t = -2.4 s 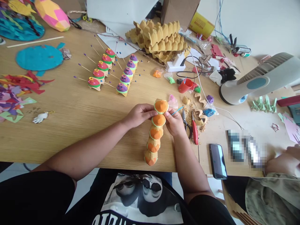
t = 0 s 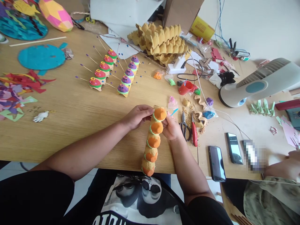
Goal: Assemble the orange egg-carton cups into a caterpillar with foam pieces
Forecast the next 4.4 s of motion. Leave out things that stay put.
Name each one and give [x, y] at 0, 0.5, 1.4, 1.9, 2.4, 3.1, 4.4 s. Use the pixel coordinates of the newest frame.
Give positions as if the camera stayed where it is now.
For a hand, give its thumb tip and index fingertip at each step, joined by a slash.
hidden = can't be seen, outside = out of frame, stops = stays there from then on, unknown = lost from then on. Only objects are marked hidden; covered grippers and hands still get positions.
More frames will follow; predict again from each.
left hand: [154, 110]/[155, 113] [155, 113]/[156, 113] [152, 106]/[153, 113] [153, 106]/[155, 112] [157, 113]/[158, 113] [159, 116]/[159, 115] [157, 114]/[159, 116]

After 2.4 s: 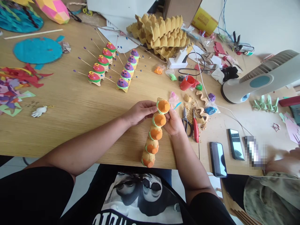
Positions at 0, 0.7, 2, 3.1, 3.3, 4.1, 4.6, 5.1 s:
orange egg-carton caterpillar strip: [156, 133] [156, 132] [157, 133] [155, 132] [156, 132] [154, 125] [154, 127] [156, 126]
thin blue sculpting tool: [177, 106] [178, 105] [177, 105] [177, 105] [177, 105] [177, 102] [164, 108] [164, 107]
left hand: [158, 108]/[159, 108] [160, 111]/[160, 110] [159, 108]/[160, 111] [159, 108]/[160, 109] [159, 109]/[162, 111] [155, 99]/[155, 106] stops
right hand: [169, 102]/[170, 114] [170, 103]/[170, 113] [169, 103]/[169, 114] [169, 102]/[168, 114] [171, 101]/[169, 114] [177, 102]/[174, 109] [163, 109]/[166, 113] [165, 107]/[166, 110]

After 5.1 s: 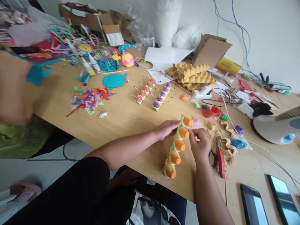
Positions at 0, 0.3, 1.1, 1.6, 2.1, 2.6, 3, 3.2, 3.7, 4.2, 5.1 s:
thin blue sculpting tool: [187, 129] [188, 128] [189, 129] [211, 130] [187, 130] [186, 131] [186, 131] [186, 132] [192, 132] [188, 134] [188, 134]
right hand: [189, 130]/[189, 133] [189, 130]/[189, 131] [193, 132]/[191, 131] [213, 137]/[211, 128] [195, 138]/[189, 131] [192, 137]/[185, 131] [191, 137]/[185, 131] [191, 136]/[188, 132] [196, 136]/[193, 134] [190, 134]/[191, 137] [189, 134]/[191, 140]

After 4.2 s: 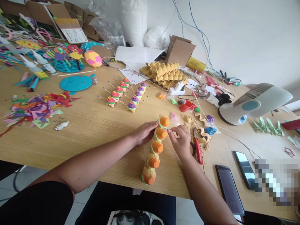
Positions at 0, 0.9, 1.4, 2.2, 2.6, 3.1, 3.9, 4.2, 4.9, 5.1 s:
orange egg-carton caterpillar strip: [157, 148] [157, 148] [157, 147] [158, 147] [161, 149] [161, 153] stops
left hand: [160, 122]/[162, 127] [160, 122]/[163, 127] [160, 122]/[162, 127] [160, 122]/[161, 128] [161, 124]/[162, 129] [163, 128]/[163, 132] [164, 129]/[165, 134] [164, 130]/[164, 135] [164, 130]/[165, 135] [163, 128]/[164, 133]
right hand: [168, 129]/[169, 132] [166, 129]/[170, 135] [169, 129]/[170, 133] [170, 129]/[171, 134] [170, 129]/[171, 133] [168, 132]/[171, 136] [169, 132]/[172, 137] stops

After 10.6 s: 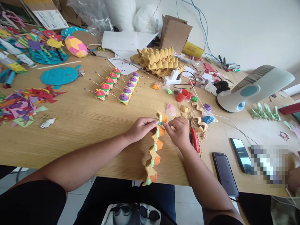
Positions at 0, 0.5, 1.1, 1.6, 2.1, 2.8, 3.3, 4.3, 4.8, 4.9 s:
thin blue sculpting tool: [161, 124] [162, 124] [161, 124] [162, 124] [163, 123] [184, 122] [182, 126] [179, 131] stops
left hand: [159, 122]/[159, 129] [159, 123]/[162, 127] [159, 123]/[161, 129] [160, 124]/[164, 127] [161, 125]/[162, 132] [157, 118]/[159, 121] [157, 118]/[161, 120] [158, 124]/[160, 125] stops
right hand: [163, 123]/[168, 128] [164, 122]/[169, 129] [163, 124]/[169, 130] [164, 123]/[169, 130] [165, 123]/[171, 131] [175, 115]/[175, 127] [168, 123]/[167, 121] [165, 129]/[165, 127] [166, 128]/[165, 125] [167, 127]/[165, 126]

